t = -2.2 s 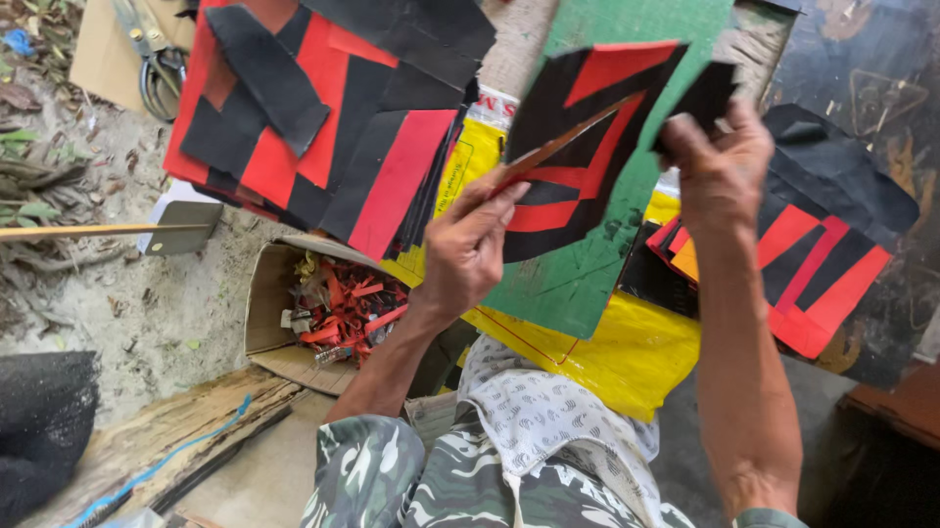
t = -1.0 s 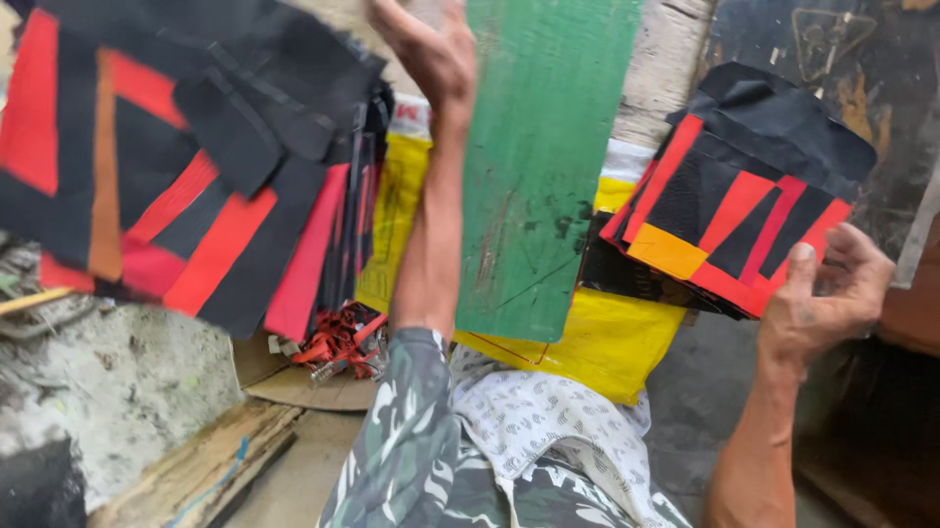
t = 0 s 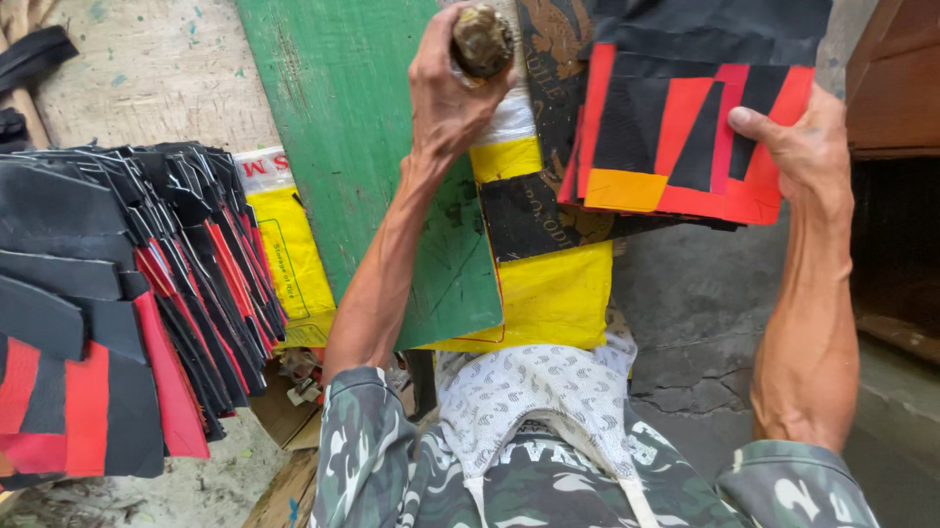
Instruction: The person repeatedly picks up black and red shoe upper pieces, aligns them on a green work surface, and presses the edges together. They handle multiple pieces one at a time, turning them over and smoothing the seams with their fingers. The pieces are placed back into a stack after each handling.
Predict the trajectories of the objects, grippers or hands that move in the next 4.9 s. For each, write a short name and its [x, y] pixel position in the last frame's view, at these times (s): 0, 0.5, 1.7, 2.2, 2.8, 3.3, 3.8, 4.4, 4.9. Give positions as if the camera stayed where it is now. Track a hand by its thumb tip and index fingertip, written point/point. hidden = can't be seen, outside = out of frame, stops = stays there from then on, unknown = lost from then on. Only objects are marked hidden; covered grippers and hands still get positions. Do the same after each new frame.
black and red patchwork panel with orange corner: [698, 103] [703, 108] [703, 108] [625, 124] [478, 153] [374, 169] [386, 160] [389, 175] [400, 180]
glass jar of amber glue: [477, 53] [523, 89] [518, 88] [553, 86] stops
round brassy jar lid: [482, 38] [563, 53] hidden hidden hidden hidden hidden hidden hidden
left hand: [511, 68]/[467, 6] [560, 102]/[528, 36] [543, 119]/[520, 46] [572, 103]/[529, 15] [271, 259]/[363, 203] [356, 221]/[275, 211] [408, 233]/[377, 203] [409, 232]/[393, 218] [398, 264]/[374, 240]
right hand: [720, 119]/[747, 79] [506, 53]/[542, 33] unknown

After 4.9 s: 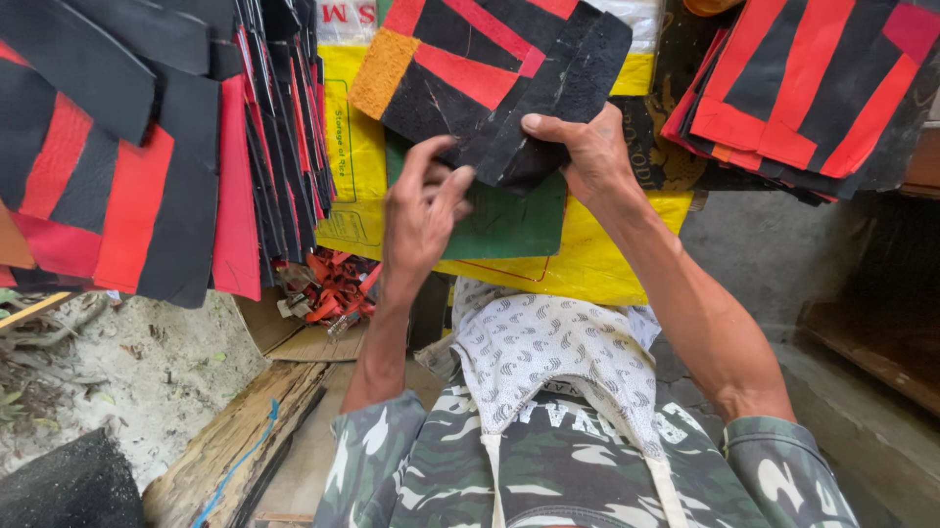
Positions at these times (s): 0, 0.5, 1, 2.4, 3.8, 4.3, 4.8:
black and red patchwork panel with orange corner: [492, 76] [502, 97] [529, 105] [524, 53] [523, 35] [536, 48] [530, 58]
left hand: [467, 171]/[448, 138] [448, 104]/[443, 71] [501, 98]/[469, 31] outside/[417, 3] outside [494, 19]/outside [488, 45]/outside
right hand: [530, 121]/[538, 88] [667, 62]/outside [567, 92]/[591, 28] outside [618, 18]/outside [573, 23]/outside [590, 23]/outside

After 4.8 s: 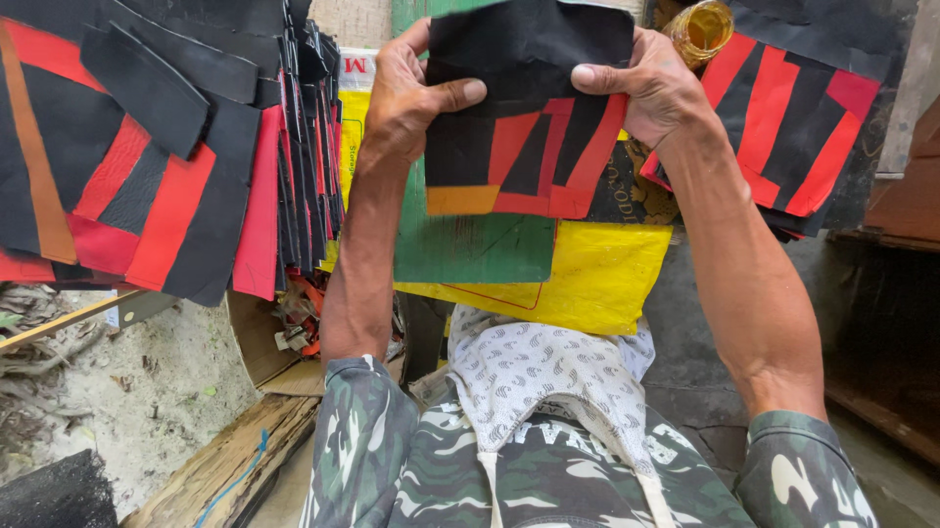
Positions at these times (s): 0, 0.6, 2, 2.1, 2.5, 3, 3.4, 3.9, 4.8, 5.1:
black and red patchwork panel with orange corner: [524, 107] [517, 143] [520, 98] [503, 56] [484, 146] [482, 146] [483, 149] [480, 133] [474, 130] [472, 130]
left hand: [488, 95]/[475, 27] [478, 70]/[476, 33] [511, 38]/[506, 28] [483, 68]/[487, 57] [495, 242]/[497, 223] [434, 193]/[403, 162] [410, 197]/[392, 167] [415, 155]/[364, 117] [427, 148]/[392, 105] [428, 146]/[393, 105]
right hand: [575, 79]/[580, 34] [598, 131]/[573, 79] [582, 109]/[581, 75] [583, 86]/[583, 55] [699, 120]/[675, 93] [736, 89]/[728, 54] [774, 77]/[774, 81] [741, 118]/[720, 99] [593, 191]/[566, 101] [585, 210]/[542, 123]

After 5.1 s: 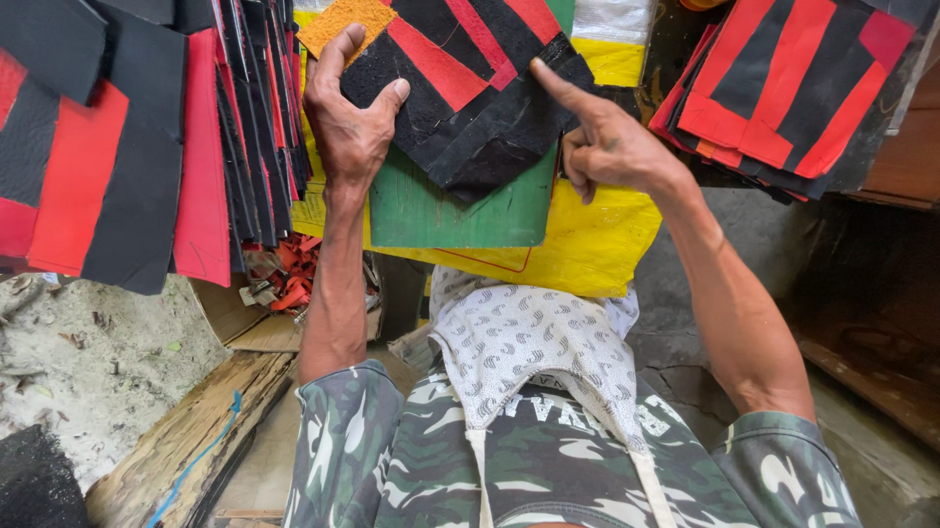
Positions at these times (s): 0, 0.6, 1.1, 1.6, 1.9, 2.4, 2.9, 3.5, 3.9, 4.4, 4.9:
black and red patchwork panel with orange corner: [455, 66] [454, 70] [455, 63] [451, 65] [452, 65] [452, 66] [451, 63] [447, 59] [442, 52] [439, 35] [451, 35]
left hand: [403, 84]/[360, 30] [403, 83]/[358, 28] [403, 82]/[358, 28] [402, 85]/[358, 30] [402, 83]/[358, 29] [401, 82]/[358, 28] [403, 82]/[360, 30] [405, 92]/[352, 20] [408, 91]/[375, 30] [412, 84]/[364, 8] [419, 77]/outside
right hand: [583, 165]/[538, 61] [529, 204]/[473, 123] [513, 218]/[450, 145] [579, 162]/[537, 84] [550, 194]/[497, 129] [536, 195]/[496, 113] [504, 209]/[456, 139] [805, 27]/[796, 4] [768, 4]/outside [723, 92]/[691, 54] [598, 144]/[585, 37]

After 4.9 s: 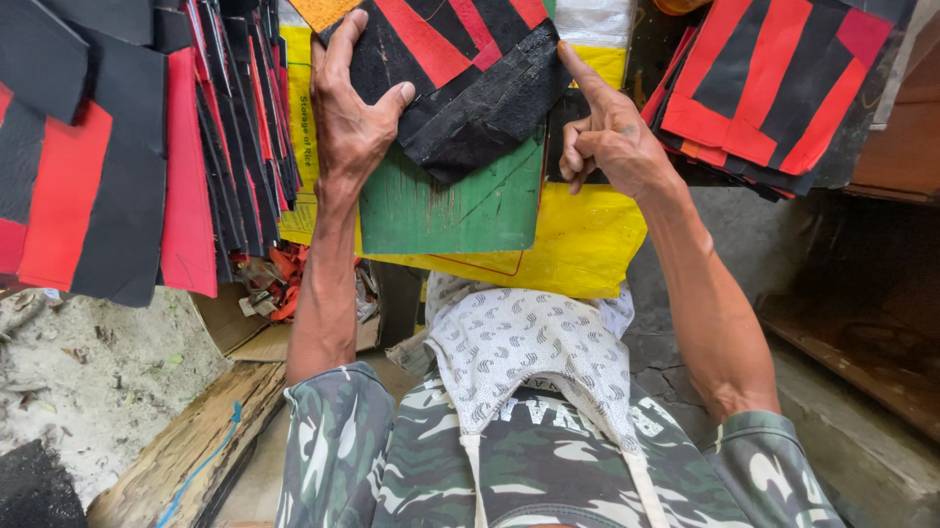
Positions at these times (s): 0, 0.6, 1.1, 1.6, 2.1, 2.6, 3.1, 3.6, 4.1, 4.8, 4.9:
black and red patchwork panel with orange corner: [438, 47] [440, 51] [441, 49] [435, 47] [442, 24] [440, 28] [436, 33] [431, 45] stops
left hand: [408, 88]/[359, 14] [407, 89]/[361, 17] [407, 87]/[360, 15] [401, 86]/[362, 20] [402, 72]/outside [389, 55]/outside [390, 48]/outside [389, 71]/outside stops
right hand: [585, 148]/[568, 45] [566, 169]/[531, 84] [566, 176]/[523, 107] [584, 176]/[558, 124] [751, 17]/[758, 9] [705, 50]/[692, 67] [569, 91]/[536, 75] [561, 128]/[546, 89] [535, 145]/[509, 100] [522, 150]/[482, 96] [507, 159]/[462, 108]

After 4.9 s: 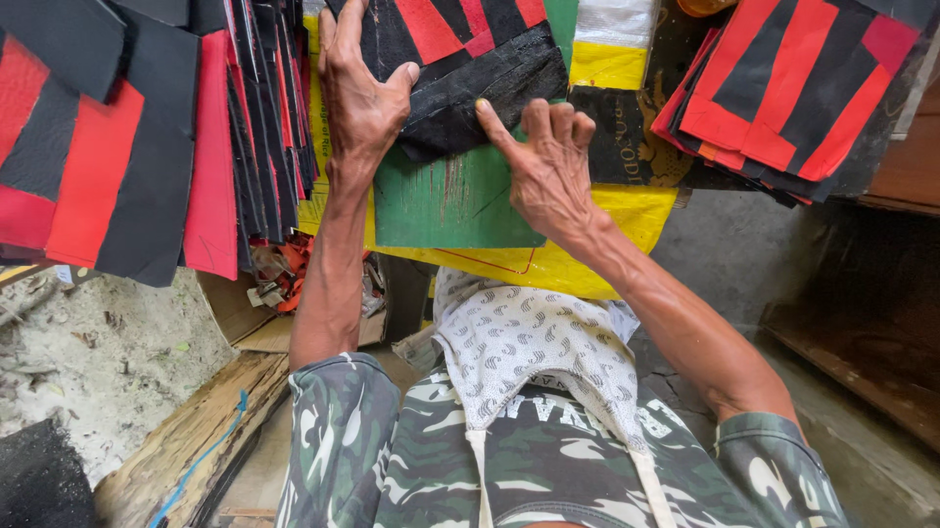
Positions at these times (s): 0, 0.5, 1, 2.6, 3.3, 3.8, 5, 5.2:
black and red patchwork panel with orange corner: [449, 41] [447, 35] [445, 36] [441, 17] [444, 23] [445, 24] [441, 17] outside
left hand: [410, 65]/outside [408, 65]/outside [408, 66]/outside [420, 81]/[374, 35] [433, 88]/[389, 29] [430, 88]/[388, 30] [432, 91]/[387, 33] [433, 83]/[394, 32]
right hand: [522, 157]/[480, 105] [547, 157]/[498, 119] [580, 115]/[550, 47] [824, 5]/[793, 10] [587, 148]/[560, 44] [561, 181]/[509, 102] [699, 78]/[668, 50] outside

